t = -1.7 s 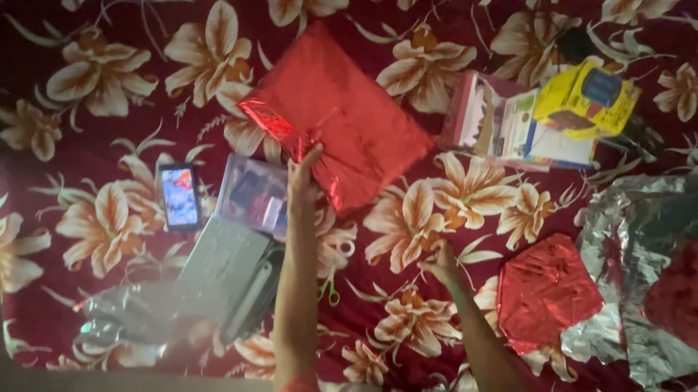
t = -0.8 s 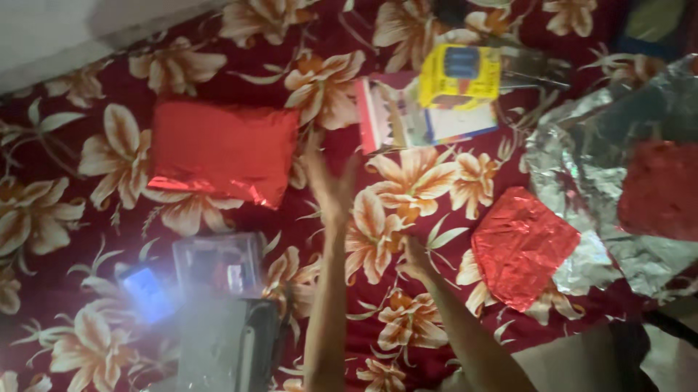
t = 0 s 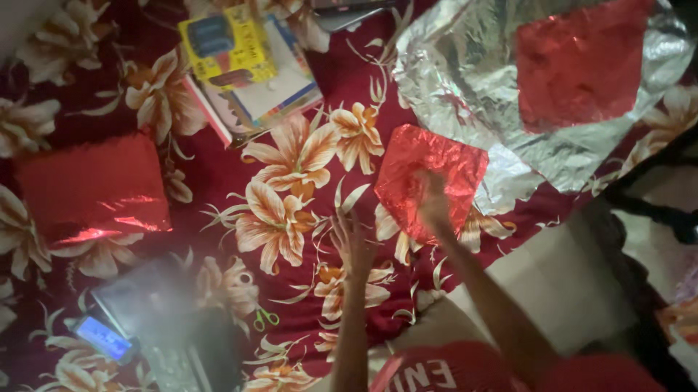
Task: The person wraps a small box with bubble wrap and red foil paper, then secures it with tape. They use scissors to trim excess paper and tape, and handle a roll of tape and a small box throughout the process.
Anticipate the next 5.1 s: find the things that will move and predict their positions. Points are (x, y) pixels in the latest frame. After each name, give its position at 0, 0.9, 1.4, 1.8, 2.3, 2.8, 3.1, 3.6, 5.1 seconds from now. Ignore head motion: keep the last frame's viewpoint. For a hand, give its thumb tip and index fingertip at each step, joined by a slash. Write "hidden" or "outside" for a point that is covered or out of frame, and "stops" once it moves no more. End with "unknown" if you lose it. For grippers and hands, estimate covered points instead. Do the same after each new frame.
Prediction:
square red and silver foil piece: (580, 65) (524, 114) (354, 221) (318, 227) (307, 230) (307, 233) (301, 235) (292, 243) (303, 240)
five-sided red and silver foil piece: (430, 180) (430, 180) (430, 180) (430, 180) (430, 180) (430, 180) (430, 180) (430, 180) (403, 159)
large red and silver foil sheet: (534, 93) (534, 93) (534, 93) (534, 93) (534, 93) (534, 93) (534, 93) (534, 93) (540, 64)
long red and silver foil strip: (499, 174) (499, 174) (499, 174) (499, 174) (499, 174) (499, 174) (499, 174) (499, 174) (453, 131)
left hand: (366, 230)/(344, 205) (372, 252)/(345, 215) (288, 240)/(289, 215) (266, 266)/(256, 256) (272, 279)/(256, 268) (281, 280)/(260, 265) (293, 278)/(282, 254) (342, 261)/(329, 240) (429, 234)/(429, 204)
right hand: (410, 196)/(416, 177) (501, 153)/(511, 149) (415, 230)/(390, 222) (367, 189)/(358, 191) (345, 237)/(346, 216) (341, 256)/(332, 235) (381, 224)/(391, 197) (465, 178)/(502, 161) (523, 145)/(522, 141)

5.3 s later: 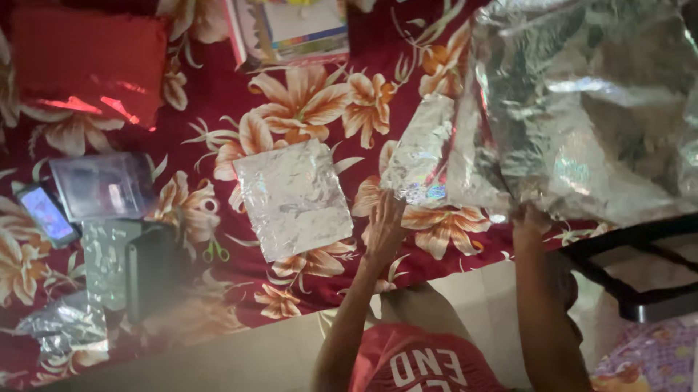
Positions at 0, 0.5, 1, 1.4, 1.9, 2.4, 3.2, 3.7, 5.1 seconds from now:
small yellow box: outside outside outside (250, 141) (278, 208) (266, 213) (264, 195) (269, 202) (268, 201)
square red and silver foil piece: (292, 199) (292, 199) (292, 199) (292, 199) (292, 199) (272, 199) (271, 175) (290, 179) (280, 191)
five-sided red and silver foil piece: (420, 152) (406, 158) stops
large red and silver foil sheet: (589, 109) (553, 136) stops
long red and silver foil strip: (471, 158) (458, 169) stops
left hand: (403, 231)/(401, 199) (351, 145)/(332, 120) outside (283, 157)/(219, 142) (305, 216)/(267, 215) (274, 248)/(264, 226) (260, 200)/(262, 194) (277, 171)/(272, 156) (280, 215)/(253, 186)
right hand: (534, 193)/(535, 191) (454, 195)/(471, 194) (358, 16)/outside (338, 182)/(340, 167) (328, 245)/(321, 227) (306, 230)/(301, 223) (285, 237)/(276, 210) (285, 235)/(274, 213) (288, 262)/(285, 253)

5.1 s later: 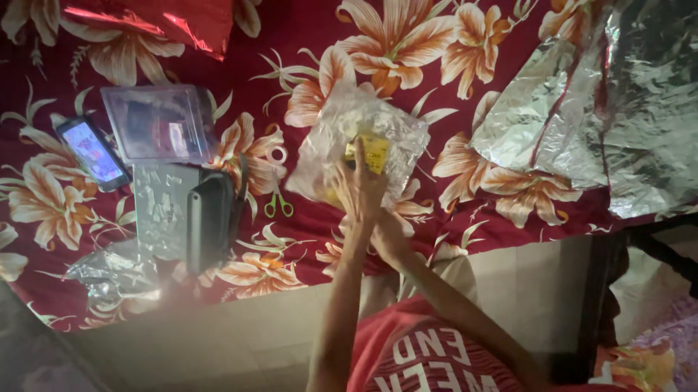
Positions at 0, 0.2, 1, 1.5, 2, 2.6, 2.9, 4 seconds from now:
small yellow box: (369, 155) (364, 155) (366, 165) (374, 161) (370, 156) (332, 134) (324, 148) (321, 147)
square red and silver foil piece: (362, 142) (353, 140) (349, 149) (359, 152) (387, 111) (521, 22) outside (621, 14)
five-sided red and silver foil piece: (521, 109) (521, 109) (521, 109) (521, 109) (521, 109) (521, 109) (521, 109) (449, 111)
left hand: (377, 171)/(356, 135) (370, 175)/(358, 138) (388, 193)/(376, 173) (393, 186)/(370, 163) (373, 171)/(340, 153) (335, 148)/(303, 130) (362, 159)/(344, 133) (390, 150)/(383, 151)
right hand: (368, 221)/(365, 211) (381, 215)/(378, 206) (397, 178)/(386, 169) (447, 137)/(454, 105) (458, 89)/(458, 89) (619, 44)/(602, 39) outside (488, 146)/(512, 126)

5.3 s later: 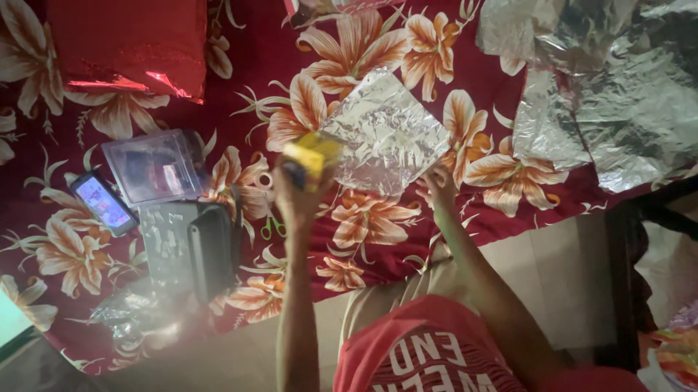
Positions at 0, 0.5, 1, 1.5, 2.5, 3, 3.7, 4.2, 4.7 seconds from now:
small yellow box: (309, 159) (393, 150) (391, 162) (376, 169) (367, 176) (371, 171) (375, 176) (379, 180) (384, 174)
five-sided red and silver foil piece: (382, 135) (378, 151) (379, 151) (375, 155) (362, 159) (363, 154) (372, 147) (390, 153) (377, 159)
left hand: (332, 172)/(294, 158) (389, 162)/(378, 130) (390, 175)/(376, 140) (384, 196)/(378, 179) (371, 190)/(376, 183) (373, 193)/(376, 175) (364, 171)/(360, 145) (365, 163)/(369, 161) (381, 176)/(384, 160)
right hand: (425, 174)/(434, 168) (416, 193)/(423, 189) (420, 185)/(418, 191) (413, 172)/(405, 178) (395, 183)/(383, 181) (390, 186)/(374, 166) (394, 185)/(394, 178) (392, 187)/(401, 185) (404, 200)/(404, 178)

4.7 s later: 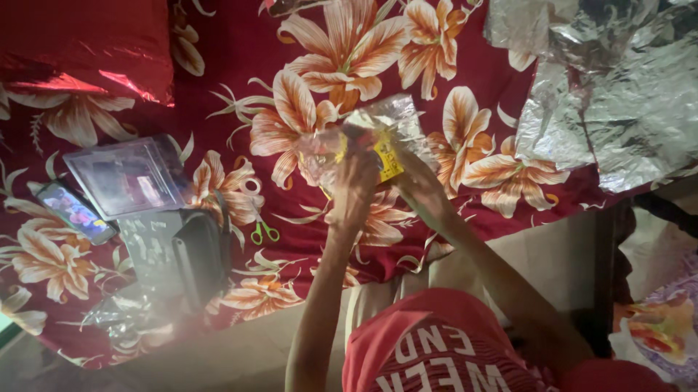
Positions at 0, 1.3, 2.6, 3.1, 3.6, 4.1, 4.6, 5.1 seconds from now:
small yellow box: (376, 156) (356, 153) (368, 159) (372, 157) (387, 147) (346, 126) (308, 100) (308, 100)
five-sided red and silver foil piece: (369, 139) (321, 160) (349, 149) (356, 142) (392, 123) (458, 155) (565, 115) (619, 77)
long red and silver foil strip: (548, 122) (548, 122) (548, 122) (548, 122) (548, 122) (548, 122) (548, 122) (547, 142)
left hand: (374, 159)/(375, 143) (381, 166)/(342, 150) (349, 156)/(340, 145) (357, 155)/(357, 154) (391, 172)/(372, 138) (357, 144)/(333, 108) (437, 136)/(422, 98) (546, 137)/(568, 125)
right hand: (400, 184)/(398, 160) (389, 190)/(385, 181) (385, 176)/(379, 152) (382, 184)/(380, 154) (397, 193)/(416, 158) (466, 176)/(476, 158) (550, 131)/(562, 120) (599, 181)/(599, 175)

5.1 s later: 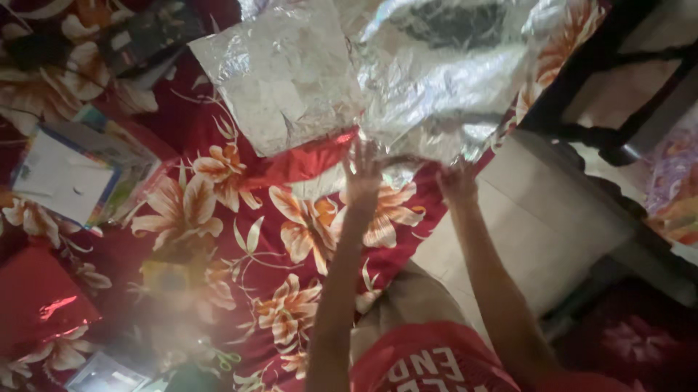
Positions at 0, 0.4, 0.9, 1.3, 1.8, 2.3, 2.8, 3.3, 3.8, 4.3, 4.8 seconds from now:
small yellow box: (172, 275) (172, 275) (172, 275) (172, 275) (172, 275) (172, 275) (172, 275) (223, 235) (226, 267) (304, 264) (316, 250)
five-sided red and silver foil piece: (303, 163) (290, 142) stops
large red and silver foil sheet: (447, 65) (453, 64) (422, 58) (406, 63) stops
long red and silver foil strip: (409, 152) (402, 120) (380, 112) (383, 140) (380, 183) (354, 245) (329, 269) (347, 242) (362, 194) (330, 193) (325, 192)
left hand: (371, 173)/(378, 155) (356, 126)/(355, 124) (351, 120)/(352, 119) (305, 90)/(309, 91) (359, 181)/(334, 154) (323, 230)/(323, 227) (345, 246)/(308, 249) (262, 241)/(228, 233) (260, 245)/(202, 269) (334, 226)/(294, 242) (336, 235)/(316, 218)
right hand: (469, 158)/(465, 154) (483, 120)/(476, 117) (396, 142)/(388, 130) (428, 213)/(424, 202) (383, 266)/(379, 255) (367, 291)/(357, 274) (321, 220)/(302, 213) (353, 188)/(364, 184) (395, 185)/(392, 179) (389, 223)/(391, 215) (388, 220)/(393, 219)

